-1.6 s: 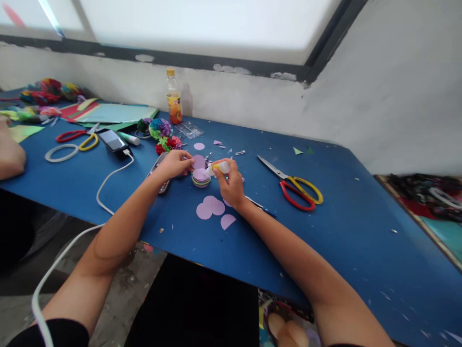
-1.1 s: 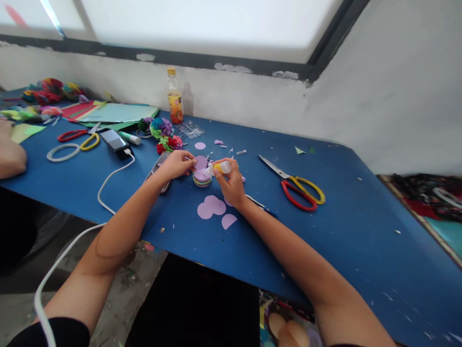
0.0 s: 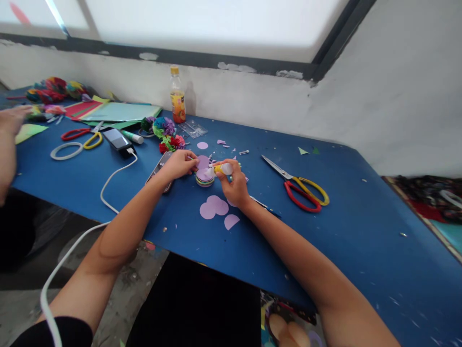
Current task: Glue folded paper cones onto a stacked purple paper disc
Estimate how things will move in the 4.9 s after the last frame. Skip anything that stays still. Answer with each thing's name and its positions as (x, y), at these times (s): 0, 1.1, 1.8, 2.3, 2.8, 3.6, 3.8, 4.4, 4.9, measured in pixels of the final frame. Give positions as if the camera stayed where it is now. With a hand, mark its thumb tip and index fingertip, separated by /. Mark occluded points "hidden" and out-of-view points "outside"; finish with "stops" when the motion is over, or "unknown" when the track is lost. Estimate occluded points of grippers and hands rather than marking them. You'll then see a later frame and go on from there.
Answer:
purple paper circle: (203, 162) (202, 166) (205, 172) stops
purple paper circle: (207, 211) (207, 211) (207, 211) (207, 211) (205, 213) (194, 154) stops
left hand: (198, 161)/(199, 163) (197, 161)/(199, 161) (200, 167)/(202, 168) (201, 164)/(199, 168) (211, 220)/(211, 205) (199, 143)/(197, 146) (198, 142)/(195, 146) (197, 142)/(194, 146) (198, 146)/(195, 149)

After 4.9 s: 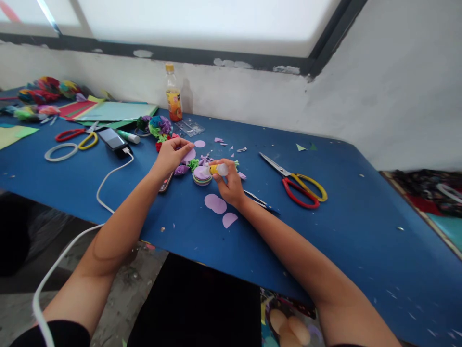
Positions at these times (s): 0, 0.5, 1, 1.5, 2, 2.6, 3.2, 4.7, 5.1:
small white glue bottle with yellow label: (218, 170) (219, 168) (219, 168) (221, 168) (220, 167) (220, 168) (231, 165) (233, 163) (236, 161)
purple paper circle: (189, 154) (192, 162) (197, 167) (201, 165) (201, 170) (202, 173) (204, 173) stops
left hand: (194, 145)/(192, 148) (198, 155)/(196, 155) (201, 162)/(199, 162) (198, 161)/(199, 159) (199, 166)/(199, 166) (199, 169)/(199, 169) (200, 170)/(202, 172) (195, 179)/(202, 182) (200, 169)/(207, 172)
right hand: (214, 173)/(215, 163) (215, 172)/(216, 162) (215, 171)/(216, 162) (216, 170)/(217, 162) (216, 170)/(217, 162) (215, 170)/(217, 162) (229, 165)/(230, 159) (233, 163)/(233, 158) (238, 159)/(238, 156)

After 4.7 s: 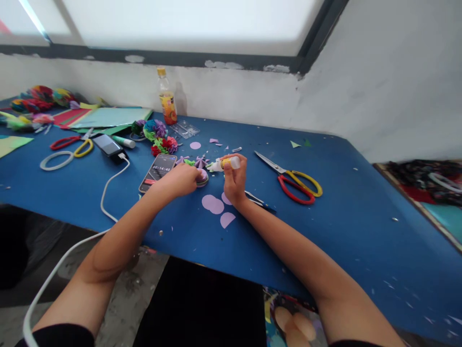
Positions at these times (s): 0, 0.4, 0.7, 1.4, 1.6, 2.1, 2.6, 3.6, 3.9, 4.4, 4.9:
small white glue bottle with yellow label: (227, 164) (230, 162) (222, 164) (218, 165) stops
left hand: (191, 181)/(198, 184) (196, 171)/(203, 173) (205, 207)/(212, 198) (204, 206)/(213, 195) (203, 204)/(212, 196) (204, 204)/(210, 198) (206, 204)/(207, 205) (206, 203)/(207, 207) (208, 204)/(208, 206) stops
right hand: (227, 163)/(228, 158) (232, 159)/(232, 156) (221, 166)/(224, 157) (214, 168)/(217, 160) (213, 168)/(217, 161) (214, 168)/(217, 161) (214, 168)/(217, 161) (213, 170)/(218, 160) stops

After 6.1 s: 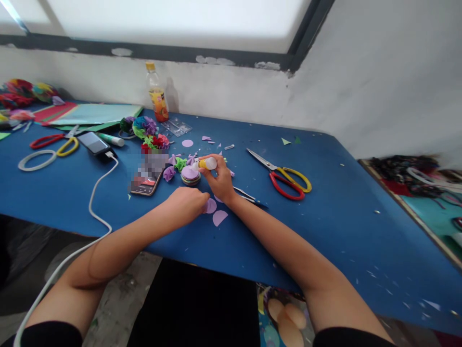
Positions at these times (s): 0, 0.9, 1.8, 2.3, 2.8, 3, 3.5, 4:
small white glue bottle with yellow label: (206, 164) (208, 162) (207, 164) (214, 160) stops
purple paper circle: hidden hidden (197, 201) (190, 170) stops
left hand: (203, 203)/(200, 204) (201, 204)/(201, 206) (199, 202)/(205, 195) (185, 167)/(185, 163) (189, 172)/(189, 167) (187, 168)/(190, 164) (182, 166)/(186, 165) (185, 167)/(188, 168)
right hand: (199, 168)/(204, 159) (202, 166)/(207, 159) (203, 167)/(206, 158) (213, 160)/(215, 153) stops

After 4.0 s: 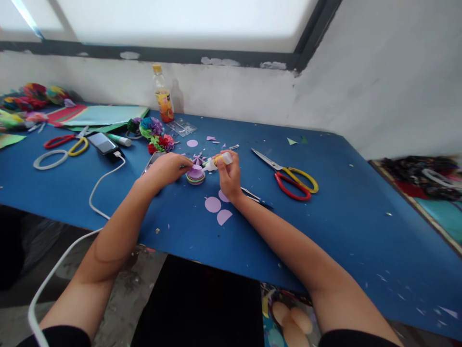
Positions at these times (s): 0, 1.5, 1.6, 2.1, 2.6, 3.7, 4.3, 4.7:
purple paper circle: (212, 204) (212, 204) (212, 204) (214, 205) (213, 206) (184, 154) stops
left hand: (190, 167)/(193, 168) (192, 176)/(195, 177) (193, 176)/(196, 177) (212, 213)/(214, 198) (209, 206)/(216, 199) (180, 151)/(181, 150) stops
right hand: (219, 159)/(221, 153) (213, 162)/(218, 154) (213, 162)/(217, 154) (212, 162)/(216, 154) (211, 164)/(215, 155) stops

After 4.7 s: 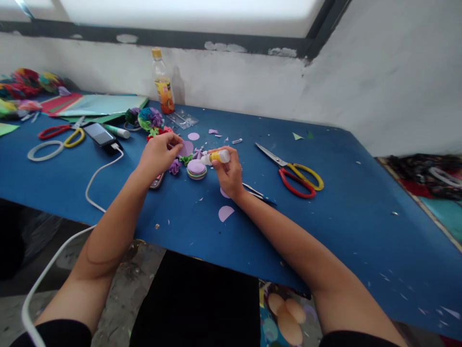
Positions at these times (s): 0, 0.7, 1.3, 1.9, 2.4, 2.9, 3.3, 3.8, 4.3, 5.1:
purple paper circle: (186, 148) (186, 149) (187, 149) (187, 150) (192, 150) (194, 156) (194, 156) (193, 155) (194, 154) (196, 160)
left hand: (181, 146)/(183, 144) (181, 146)/(184, 144) (182, 146)/(184, 145) (182, 147)/(184, 145) (187, 147)/(186, 149) (191, 152)/(191, 154) (190, 153)/(190, 154) (190, 152)/(190, 154) (190, 151)/(190, 153) (193, 156)/(193, 158)
right hand: (213, 160)/(217, 150) (213, 160)/(217, 151) (213, 160)/(217, 150) (210, 162)/(214, 152) (210, 161)/(214, 152) (210, 160)/(214, 151) (211, 161)/(215, 152) (208, 163)/(211, 153) (205, 166)/(208, 155) (211, 160)/(216, 151)

